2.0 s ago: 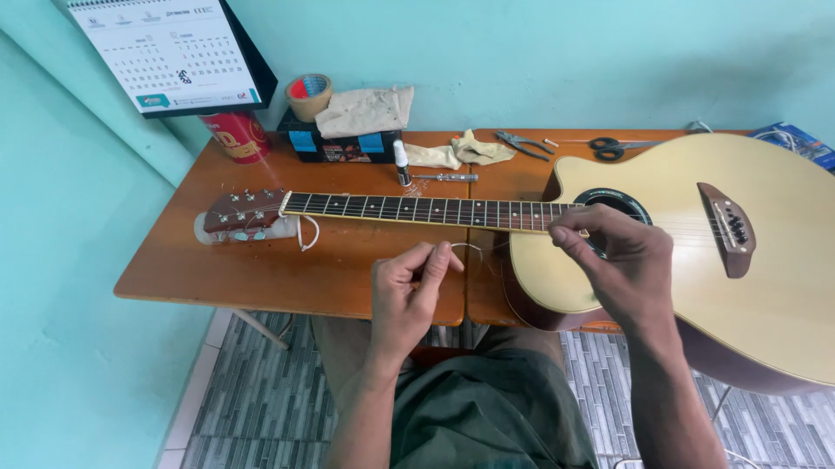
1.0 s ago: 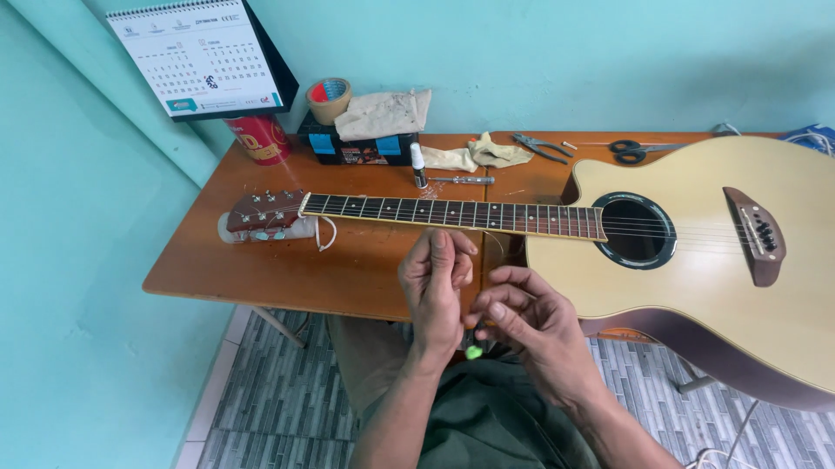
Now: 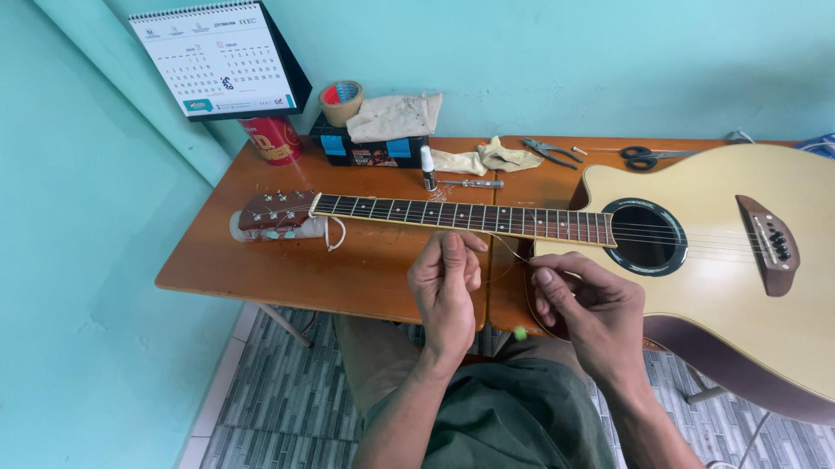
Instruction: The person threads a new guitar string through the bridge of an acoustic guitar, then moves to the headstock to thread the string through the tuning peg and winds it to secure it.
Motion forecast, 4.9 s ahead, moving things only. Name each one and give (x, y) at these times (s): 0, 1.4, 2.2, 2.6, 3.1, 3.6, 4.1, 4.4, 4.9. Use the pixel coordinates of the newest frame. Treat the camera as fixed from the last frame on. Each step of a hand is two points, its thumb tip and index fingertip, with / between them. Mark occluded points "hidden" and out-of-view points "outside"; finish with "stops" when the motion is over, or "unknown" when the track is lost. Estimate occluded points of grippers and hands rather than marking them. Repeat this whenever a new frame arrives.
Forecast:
metal guitar string with green tag: (509, 255) (530, 265) (535, 278) (529, 276) (531, 271) (535, 273) (531, 275) (532, 271) (531, 262)
left hand: (452, 237)/(485, 249) (487, 257)/(516, 272) (486, 249)/(487, 292) (503, 268)/(500, 303) (512, 270)/(508, 305) (515, 274)/(500, 307) (506, 271)/(514, 297) (506, 262)/(536, 269) (497, 242)/(496, 289)
right hand: (537, 274)/(530, 264) (562, 281)/(567, 279) (609, 267)/(602, 266) (676, 269)/(711, 240) (556, 256)/(553, 246) (603, 229)/(592, 242) (643, 256)/(609, 243) (590, 280)/(576, 280) (541, 286)/(553, 244)

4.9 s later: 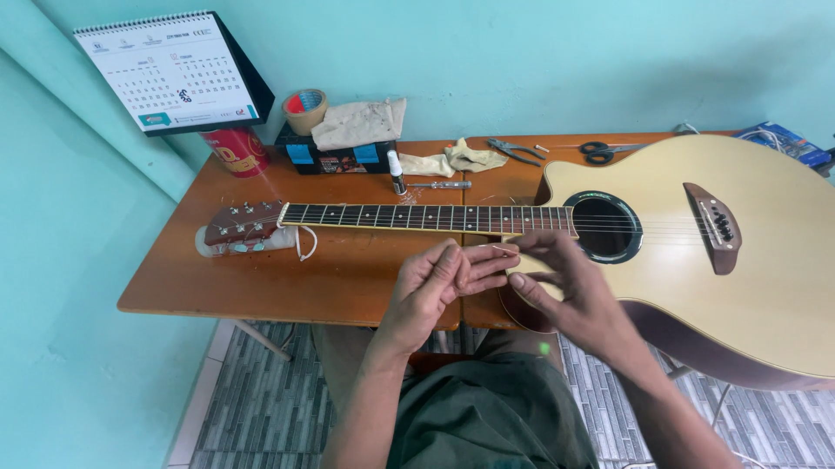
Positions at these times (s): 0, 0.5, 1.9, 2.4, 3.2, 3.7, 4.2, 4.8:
metal guitar string with green tag: (496, 261) (491, 257) (507, 280) (502, 270) (509, 277) (503, 261) (505, 271) (494, 279)
left hand: (460, 244)/(463, 290) (449, 243)/(457, 287) (484, 282)/(475, 313) (482, 262)/(482, 296) (494, 273)/(513, 297) (486, 261)/(506, 243) (497, 271)/(497, 312) (475, 261)/(486, 290)
right hand: (508, 284)/(518, 242) (505, 272)/(509, 241) (566, 243)/(571, 243) (541, 295)/(522, 284) (541, 268)/(524, 274) (533, 287)/(530, 254) (523, 257)/(526, 255) (550, 242)/(545, 248)

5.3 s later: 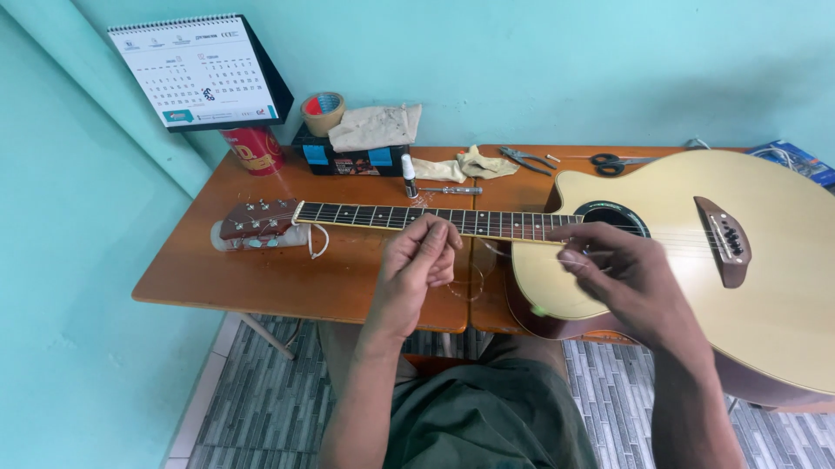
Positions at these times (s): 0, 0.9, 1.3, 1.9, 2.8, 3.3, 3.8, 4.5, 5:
metal guitar string with green tag: (470, 263) (504, 266) (479, 261) (489, 260) (491, 264) (520, 266) (512, 283) (497, 270) (516, 276)
left hand: (445, 232)/(458, 249) (485, 254)/(506, 271) (465, 240)/(480, 254) (458, 232)/(483, 244) (470, 244)/(497, 250) (494, 262)/(514, 278) (463, 239)/(498, 268) (459, 239)/(489, 233) (482, 259)/(511, 264)
right hand: (558, 261)/(546, 239) (520, 259)/(542, 202) (612, 238)/(619, 269) (507, 276)/(517, 216) (502, 285)/(500, 274) (534, 262)/(536, 252) (534, 273)/(518, 280) (561, 285)/(560, 272) (531, 282)/(549, 256)

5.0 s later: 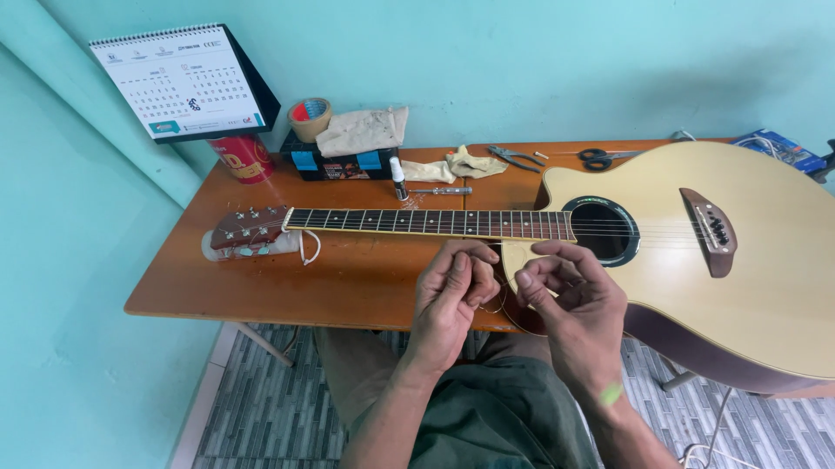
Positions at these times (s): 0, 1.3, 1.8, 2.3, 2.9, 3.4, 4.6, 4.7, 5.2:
metal guitar string with green tag: (501, 274) (503, 289) (487, 272) (501, 273) (512, 282) (469, 261) (503, 284) (500, 276) (510, 287)
left hand: (466, 258)/(495, 262) (486, 261)/(502, 277) (455, 250)/(475, 261) (482, 260)/(496, 272) (500, 274)/(521, 289) (417, 248)/(434, 261) (449, 243)/(502, 233) (441, 244)/(505, 230) (484, 273)/(501, 255)
right hand: (517, 279)/(533, 253) (533, 299)/(524, 246) (524, 272)/(525, 252) (515, 272)/(530, 248) (516, 270)/(516, 263) (614, 237)/(606, 227) (542, 258)/(530, 251) (545, 254)/(532, 249) (548, 258)/(538, 252)

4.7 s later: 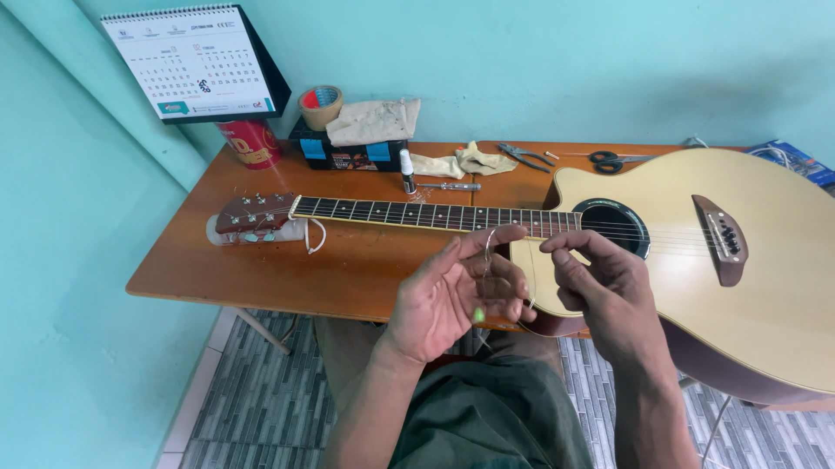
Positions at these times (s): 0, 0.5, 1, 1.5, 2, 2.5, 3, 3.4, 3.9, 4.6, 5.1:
metal guitar string with green tag: (514, 276) (523, 288) (520, 289) (519, 293) (517, 298) (517, 307) (504, 306) (503, 311) (505, 306) (525, 285) (516, 283)
left hand: (458, 240)/(522, 230) (499, 272)/(517, 255) (497, 269)/(501, 255) (508, 280)/(507, 258) (503, 277)/(510, 275) (460, 242)/(493, 276) (486, 271)/(494, 280) (509, 304)/(493, 282) (496, 278)/(477, 278) (518, 293)/(531, 275) (467, 278)/(497, 280)
right hand: (560, 256)/(547, 251) (563, 260)/(553, 254) (559, 268)/(554, 260) (535, 271)/(537, 263) (525, 294)/(527, 289) (621, 338)/(593, 339) (530, 289)/(519, 301) (579, 314)/(585, 335) (564, 295)/(564, 317) (530, 260)/(517, 238) (550, 276)/(540, 287)

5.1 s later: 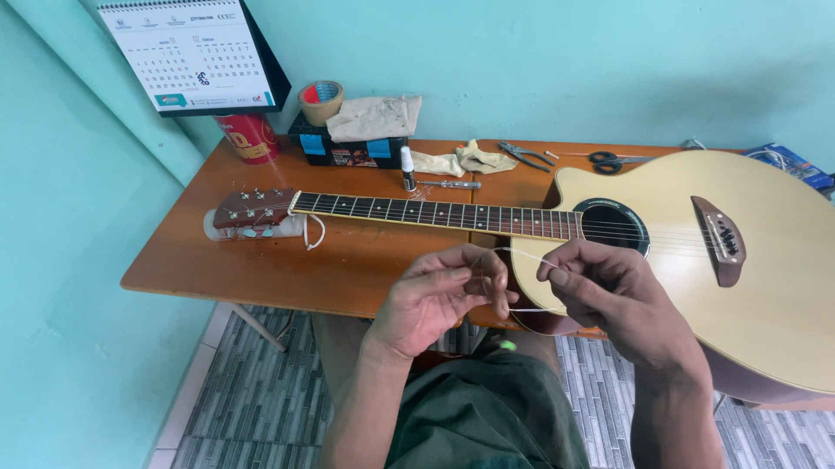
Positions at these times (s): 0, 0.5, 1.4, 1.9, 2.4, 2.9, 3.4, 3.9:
metal guitar string with green tag: (519, 279) (518, 285) (499, 290) (506, 276) (466, 296) (448, 290) (485, 290) (481, 270)
left hand: (471, 273)/(501, 275) (495, 307)/(510, 278) (361, 238)/(435, 182) (369, 254)/(414, 204) (292, 227)/(294, 181) (387, 240)/(387, 206) (435, 231)/(423, 206) (406, 220)/(391, 201)
right hand: (553, 272)/(543, 283) (565, 269)/(551, 271) (563, 294)/(512, 291) (726, 268)/(676, 221) (710, 310)/(681, 302) (675, 227)/(676, 234) (478, 326)/(482, 270) (572, 294)/(545, 308)

